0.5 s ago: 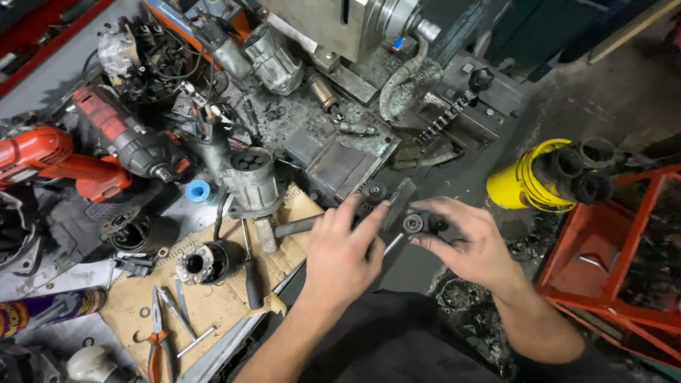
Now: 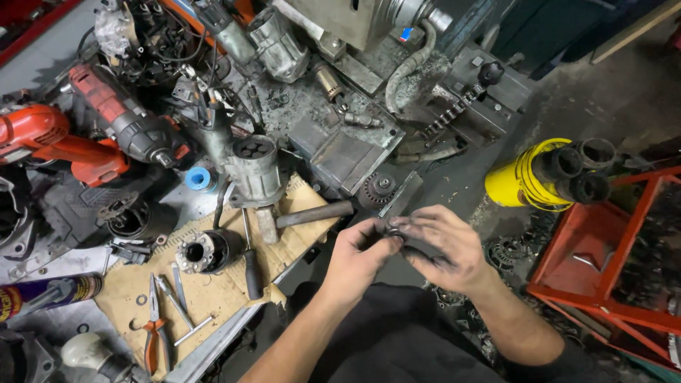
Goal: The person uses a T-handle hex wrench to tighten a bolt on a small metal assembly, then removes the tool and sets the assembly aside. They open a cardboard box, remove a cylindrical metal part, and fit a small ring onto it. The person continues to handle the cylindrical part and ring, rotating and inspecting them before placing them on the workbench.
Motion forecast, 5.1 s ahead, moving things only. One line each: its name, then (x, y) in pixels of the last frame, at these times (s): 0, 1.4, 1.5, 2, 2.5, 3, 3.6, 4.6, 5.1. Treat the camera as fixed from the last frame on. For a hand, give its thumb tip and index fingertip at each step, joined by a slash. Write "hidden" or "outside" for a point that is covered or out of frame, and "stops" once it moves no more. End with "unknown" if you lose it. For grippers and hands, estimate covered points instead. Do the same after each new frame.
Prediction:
small dark cylindrical metal part with ring: (394, 231) (375, 240) (376, 242) (387, 244) (386, 248) (387, 246) (416, 220) (391, 179) (388, 177)
left hand: (402, 241)/(399, 240) (393, 244)/(392, 244) (400, 251)/(398, 249) (383, 239)/(390, 247) (377, 243)/(377, 255) (376, 246)/(376, 253) (389, 192)/(381, 174) (382, 190)/(384, 177) (382, 184)/(387, 180)
right hand: (401, 253)/(400, 229) (385, 286)/(388, 225) (391, 281)/(394, 220) (391, 254)/(392, 238) (388, 261)/(388, 241) (386, 259)/(380, 253) (400, 227)/(411, 208) (389, 186)/(387, 168) (388, 183)/(386, 169)

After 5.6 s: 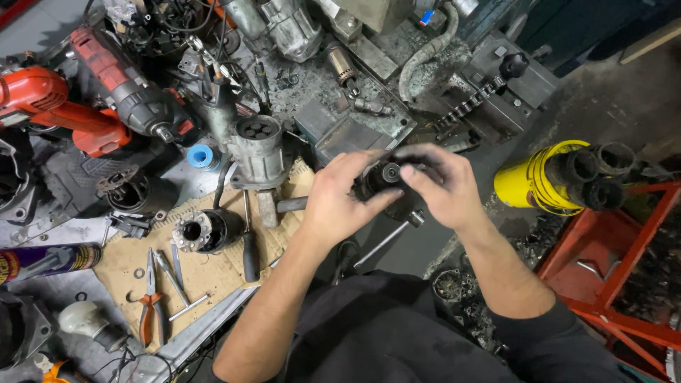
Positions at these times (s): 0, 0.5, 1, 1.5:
small dark cylindrical metal part with ring: (389, 173) (379, 178) (379, 173) (373, 178)
left hand: (397, 195)/(385, 158) (391, 196)/(375, 175) (391, 192)/(371, 162) (384, 196)/(367, 168)
right hand: (398, 173)/(396, 159) (383, 181)/(384, 161) (380, 173)/(383, 163) (381, 185)/(378, 158)

